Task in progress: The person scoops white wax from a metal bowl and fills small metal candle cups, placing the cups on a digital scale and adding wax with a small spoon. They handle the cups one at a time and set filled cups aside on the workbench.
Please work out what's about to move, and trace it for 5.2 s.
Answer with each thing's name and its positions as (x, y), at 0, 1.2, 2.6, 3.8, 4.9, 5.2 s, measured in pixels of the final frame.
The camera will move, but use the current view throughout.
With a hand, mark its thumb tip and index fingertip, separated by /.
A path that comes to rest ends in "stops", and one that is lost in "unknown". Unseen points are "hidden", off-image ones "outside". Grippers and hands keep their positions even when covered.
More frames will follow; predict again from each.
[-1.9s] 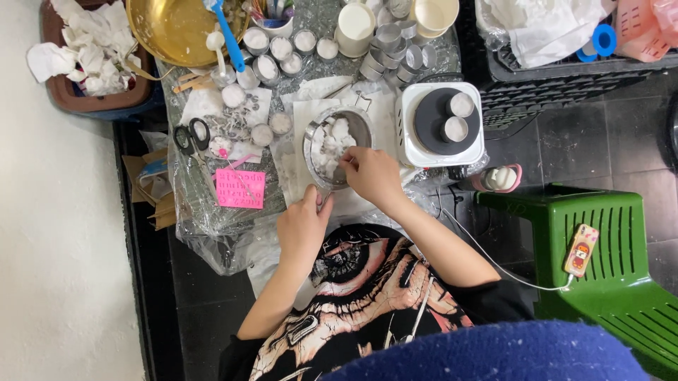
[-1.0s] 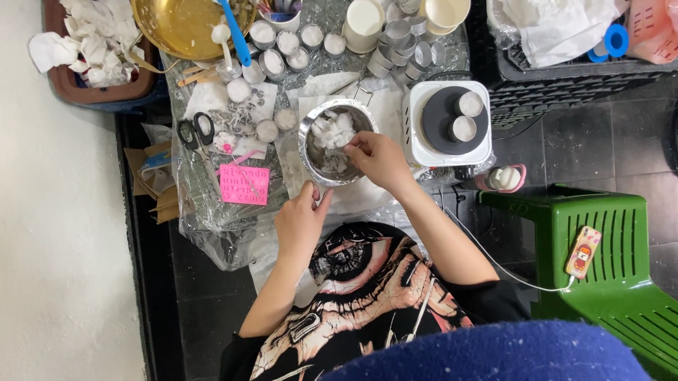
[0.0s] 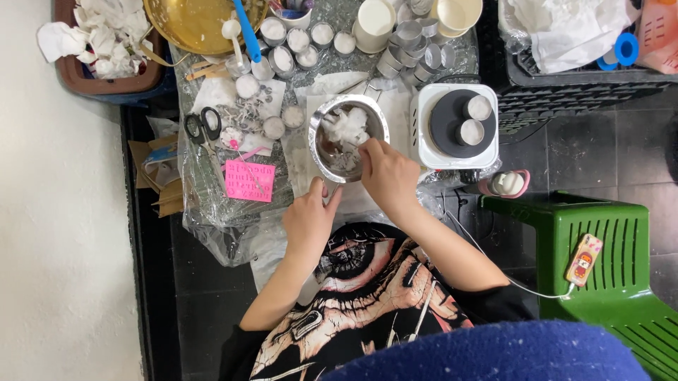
small metal spoon: (355, 147) (361, 134) (380, 147) (353, 140) hidden hidden
pink-handled metal pick: (233, 143) (233, 143) (233, 143) (233, 143) (233, 143) (375, 152)
left hand: (339, 190)/(322, 194) (340, 190)/(321, 196) (343, 195)/(327, 200) (262, 176)/(251, 182) (263, 180)/(262, 175) (338, 188)/(331, 176)
right hand: (363, 150)/(365, 151) (375, 139)/(375, 138) (401, 166)/(394, 154) (365, 148)/(365, 141) (277, 174)/(269, 152) (369, 154)/(362, 157)

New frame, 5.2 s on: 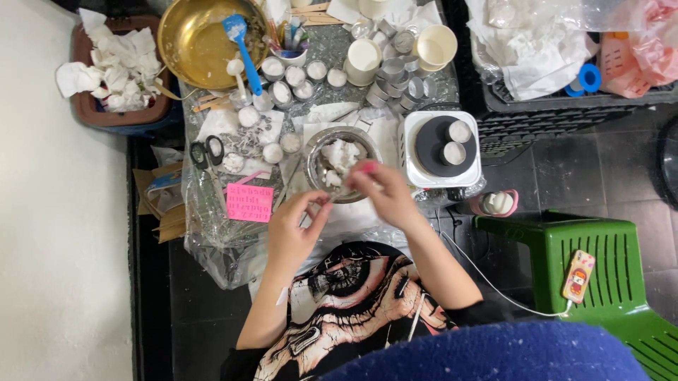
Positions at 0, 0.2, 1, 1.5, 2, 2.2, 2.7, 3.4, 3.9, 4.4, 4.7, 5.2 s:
pink-handled metal pick: (360, 170) (476, 161) (495, 173) (500, 172) (498, 173) (497, 174) (495, 174) (503, 154) stops
right hand: (356, 175)/(351, 179) (471, 152)/(463, 153) (493, 168)/(485, 169) (500, 167)/(491, 169) (497, 168)/(488, 171) (495, 168)/(487, 171) (494, 169)/(485, 171) (504, 150)/(496, 152) stops

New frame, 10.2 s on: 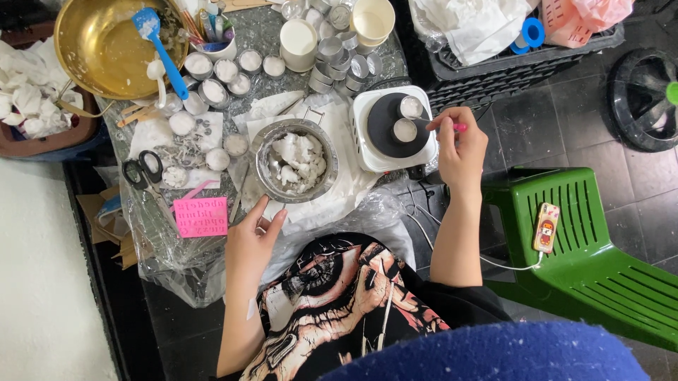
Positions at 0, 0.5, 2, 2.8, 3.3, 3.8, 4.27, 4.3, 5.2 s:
pink-handled metal pick: (443, 124) (448, 123) (450, 116) (458, 114) (461, 118) (461, 124) (465, 119) (464, 119) (452, 138)
right hand: (446, 116)/(439, 120) (451, 115)/(446, 118) (452, 109)/(446, 115) (460, 109)/(455, 112) (465, 112)/(458, 114) (464, 116)/(458, 120) (467, 111)/(460, 116) (468, 110)/(461, 114) (456, 128)/(448, 135)

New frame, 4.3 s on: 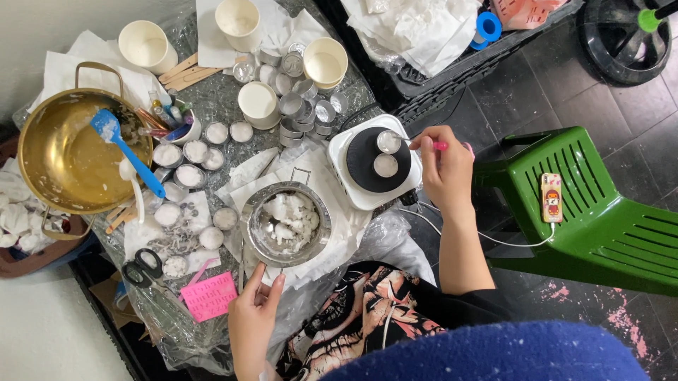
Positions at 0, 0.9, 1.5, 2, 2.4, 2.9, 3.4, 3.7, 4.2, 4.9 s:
pink-handled metal pick: (425, 144) (418, 163) (415, 165) (418, 163) (421, 167) (420, 169) (412, 167) (425, 165) (417, 171) (418, 172)
right hand: (425, 135)/(421, 139) (419, 153)/(414, 160) (415, 156)/(411, 161) (421, 155)/(412, 160) (423, 157)/(416, 162) (422, 160)/(415, 164) (412, 160)/(407, 161) (425, 158)/(417, 161) (415, 162)/(412, 167) (418, 162)/(414, 166)

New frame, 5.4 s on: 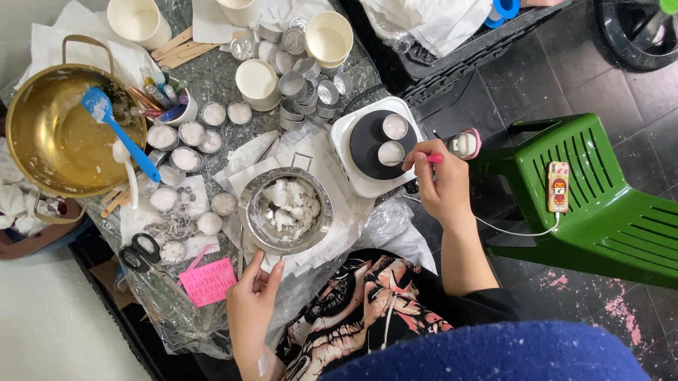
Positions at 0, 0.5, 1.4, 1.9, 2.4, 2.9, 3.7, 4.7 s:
pink-handled metal pick: (420, 160) (432, 155) (417, 158) (427, 158) (428, 156) (432, 135) stops
right hand: (417, 151)/(414, 154) (434, 145)/(426, 150) (414, 150)/(409, 152) (427, 149)/(421, 154) (427, 147)/(421, 151) (433, 129)/(427, 132) (427, 130)/(421, 133) (427, 128)/(422, 131)

